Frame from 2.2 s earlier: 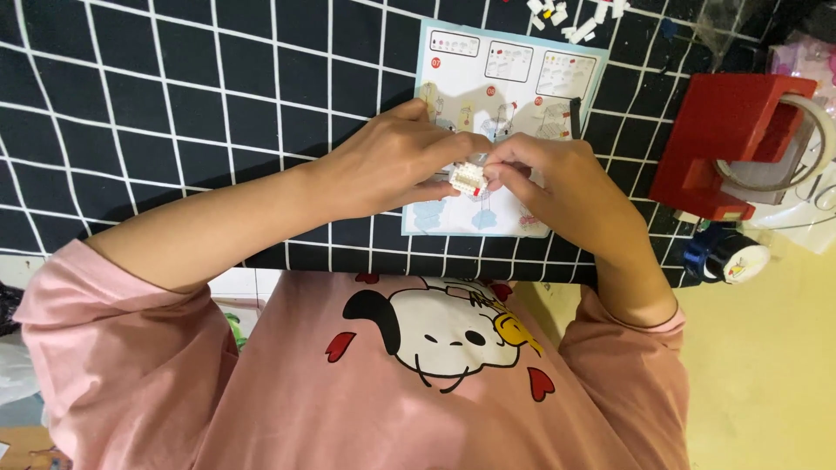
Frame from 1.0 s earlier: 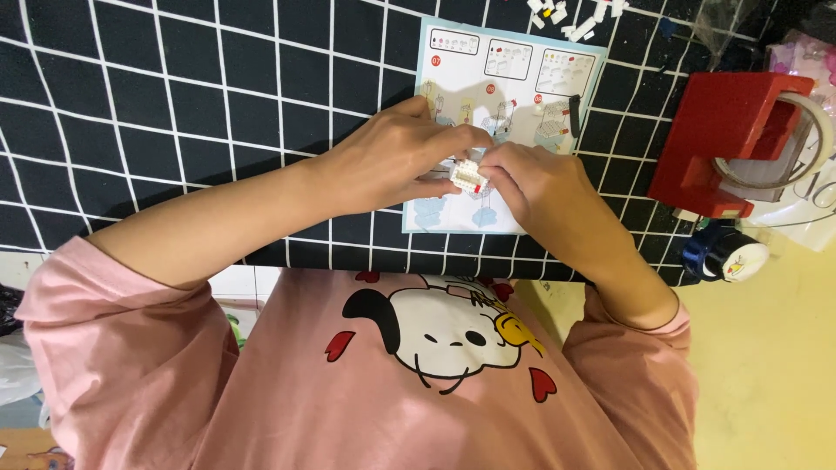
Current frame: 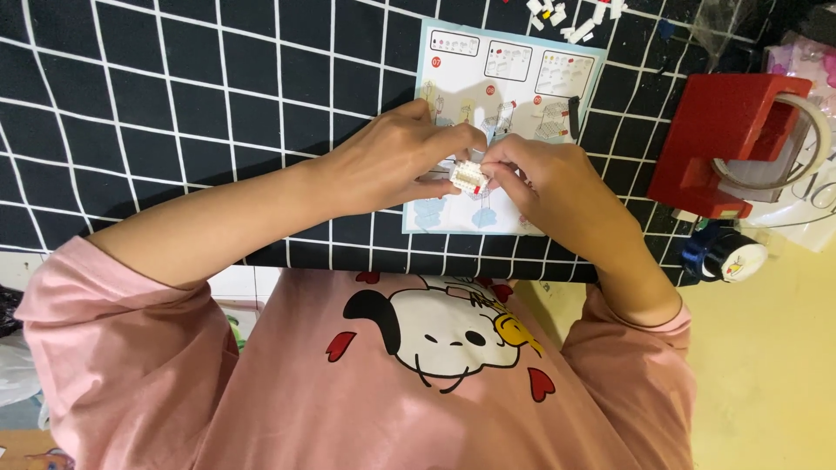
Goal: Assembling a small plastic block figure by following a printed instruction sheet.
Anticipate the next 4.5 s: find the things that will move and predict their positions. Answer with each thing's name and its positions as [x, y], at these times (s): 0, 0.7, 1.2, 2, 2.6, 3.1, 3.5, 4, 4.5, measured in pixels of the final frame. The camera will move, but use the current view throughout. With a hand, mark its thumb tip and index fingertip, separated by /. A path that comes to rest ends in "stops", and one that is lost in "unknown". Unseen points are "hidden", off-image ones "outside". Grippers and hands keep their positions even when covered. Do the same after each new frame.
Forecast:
white block figure with red piece: [469, 179] [468, 178] [468, 178] [484, 175] [483, 168] [482, 178] [488, 185] [488, 186] [489, 178]
left hand: [451, 187]/[468, 154] [452, 187]/[466, 159] [452, 188]/[471, 159] [482, 181]/[507, 173] [486, 185]/[499, 147] [492, 192]/[500, 166] [494, 198]/[506, 178] [494, 200]/[503, 183] [492, 193]/[507, 162]
right hand: [492, 172]/[492, 173] [489, 175]/[492, 177] [492, 173]/[492, 176] [505, 180]/[500, 178] [498, 183]/[498, 183] [493, 182]/[500, 163] [500, 191]/[508, 170] [498, 192]/[508, 179] [499, 185]/[510, 173]

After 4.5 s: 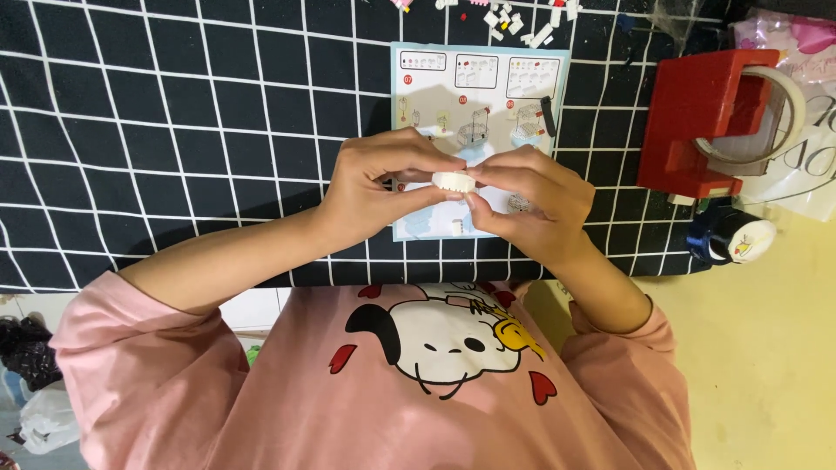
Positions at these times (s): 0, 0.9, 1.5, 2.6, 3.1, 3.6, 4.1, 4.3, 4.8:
white block figure with red piece: [453, 181] [458, 179] [456, 179] [450, 176] [433, 168] [436, 163] stops
small white stacked brick piece: hidden hidden [473, 172] [484, 157] [494, 152] [462, 182] [454, 193] [460, 228] [468, 243]
left hand: [457, 194]/[464, 164] [460, 208]/[467, 154] [460, 208]/[463, 155] [451, 187]/[455, 153] [444, 183]/[451, 159] [465, 189]/[475, 174] [460, 201]/[459, 193] [463, 237]/[462, 232] [466, 250]/[466, 250]
right hand: [467, 187]/[473, 174] [476, 178]/[479, 164] [481, 174]/[479, 169] [488, 157]/[479, 167] [499, 152]/[489, 163] [470, 176]/[462, 185] [460, 199]/[457, 187] [465, 227]/[463, 219] [469, 240]/[469, 239]

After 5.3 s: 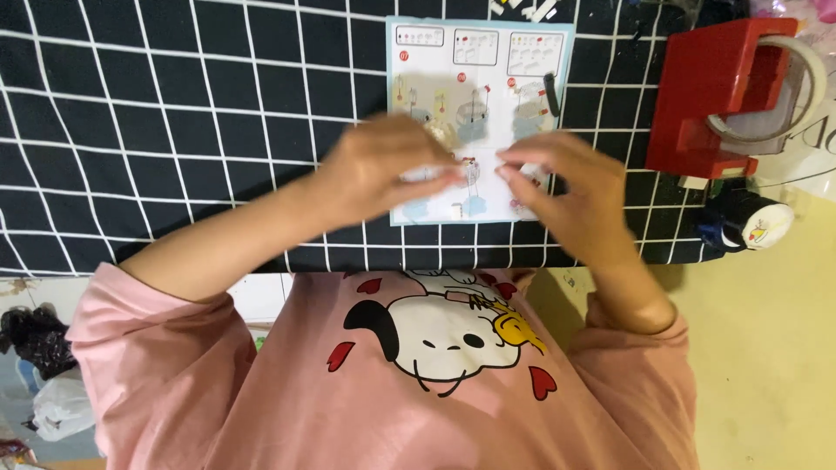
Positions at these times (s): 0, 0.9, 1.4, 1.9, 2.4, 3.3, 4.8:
white block figure with red piece: [443, 134] [443, 134] [430, 141] [429, 143] [427, 136] [433, 145] [430, 148]
small white brick: [457, 210] [457, 210] [480, 167] [478, 163] hidden hidden hidden
left hand: [456, 178]/[458, 177] [413, 142]/[449, 125] [418, 155]/[446, 126] [433, 165]/[455, 132] [430, 165]/[449, 120] [427, 167]/[432, 131] [433, 172]/[441, 135]
right hand: [506, 170]/[501, 162] [519, 115]/[510, 100] [485, 172]/[479, 164] [476, 177]/[475, 167] [512, 107]/[503, 81] [456, 143]/[440, 132] [453, 145]/[459, 130]

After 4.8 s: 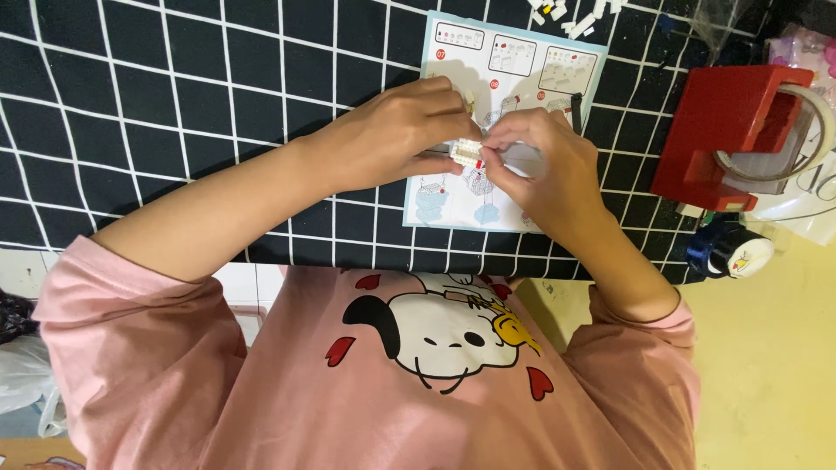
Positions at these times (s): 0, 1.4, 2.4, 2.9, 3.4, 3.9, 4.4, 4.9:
small white stacked brick piece: hidden hidden [474, 110] [486, 148] [484, 151] [483, 148] [477, 127] [472, 106]
left hand: [459, 177]/[475, 141] [459, 148]/[477, 142] [468, 128]/[477, 91] [482, 162]/[493, 138] [491, 147]/[498, 146] [481, 149]/[484, 151] [480, 145]/[473, 151] [477, 115]/[467, 108]
right hand: [481, 152]/[493, 137] [537, 152]/[536, 129] [482, 118]/[472, 97] [488, 157]/[513, 130] [482, 162]/[489, 146] [487, 149]/[490, 143] [486, 149]/[485, 146] [583, 116]/[581, 90]

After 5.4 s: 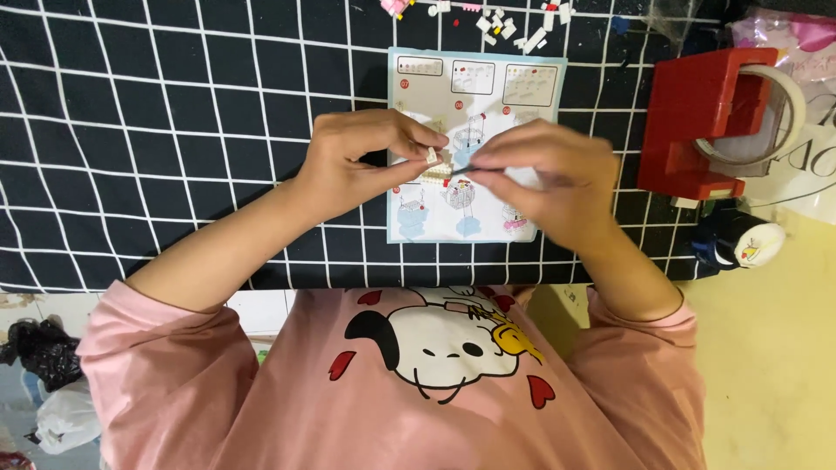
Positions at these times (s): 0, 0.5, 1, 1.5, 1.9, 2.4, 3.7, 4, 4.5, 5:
black brick separator tool: [468, 170] [436, 160] [437, 153] [442, 159] [440, 161] [444, 173] [442, 171] [442, 169] [441, 167] [452, 206]
small white stacked brick piece: [431, 155] [429, 151] [436, 155] [442, 168] [443, 168] hidden hidden hidden hidden [425, 202]
left hand: [433, 166]/[418, 166] [431, 153]/[422, 156] [434, 154]/[433, 155] [436, 166]/[435, 167] [434, 166]/[432, 167] [441, 176]/[436, 176] [440, 173]/[435, 177] [440, 169]/[435, 178] [439, 171]/[434, 177] [438, 210]/[438, 193]
right hand: [468, 180]/[478, 165] [457, 170]/[451, 170] [460, 158]/[447, 156] [463, 163]/[450, 160] [466, 163]/[450, 162] [465, 170]/[454, 171] [463, 171]/[450, 173] [461, 172]/[452, 173] [456, 171]/[452, 168] [476, 205]/[461, 208]

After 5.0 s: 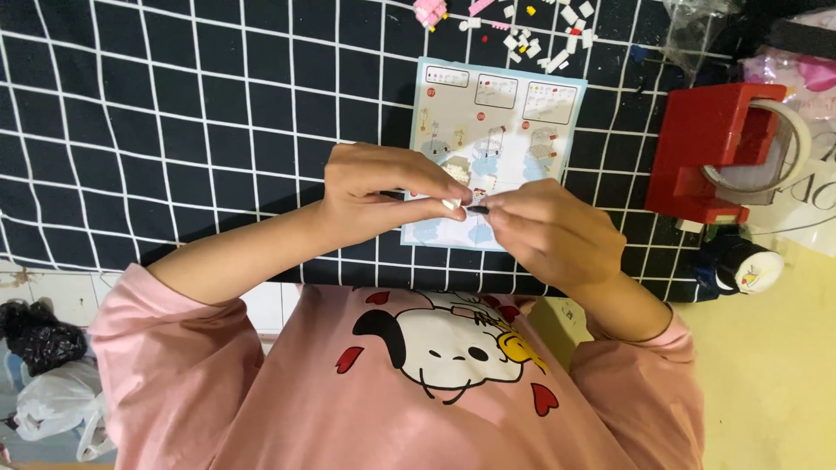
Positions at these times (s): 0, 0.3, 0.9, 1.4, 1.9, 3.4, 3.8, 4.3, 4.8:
white block figure with red piece: [456, 174] [456, 174] [456, 174] [456, 174] [456, 174] [452, 157] stops
black brick separator tool: [478, 209] [470, 226] [468, 223] [491, 187] [514, 125] stops
small white stacked brick piece: [452, 204] [465, 220] [465, 216] [461, 169] [459, 129] [480, 155] [480, 153] stops
left hand: [463, 212]/[466, 196] [461, 229]/[464, 221] [457, 218]/[459, 223] [462, 190]/[462, 191] [458, 138]/[476, 112] [452, 174]/[453, 144] [463, 185]/[456, 145] [465, 183]/[448, 148] [467, 187]/[447, 151]
right hand: [497, 211]/[483, 213] [489, 236]/[480, 236] [486, 236]/[477, 230] [497, 185]/[493, 193] [503, 123]/[505, 112] [490, 162]/[487, 153] [483, 157]/[490, 151] stops

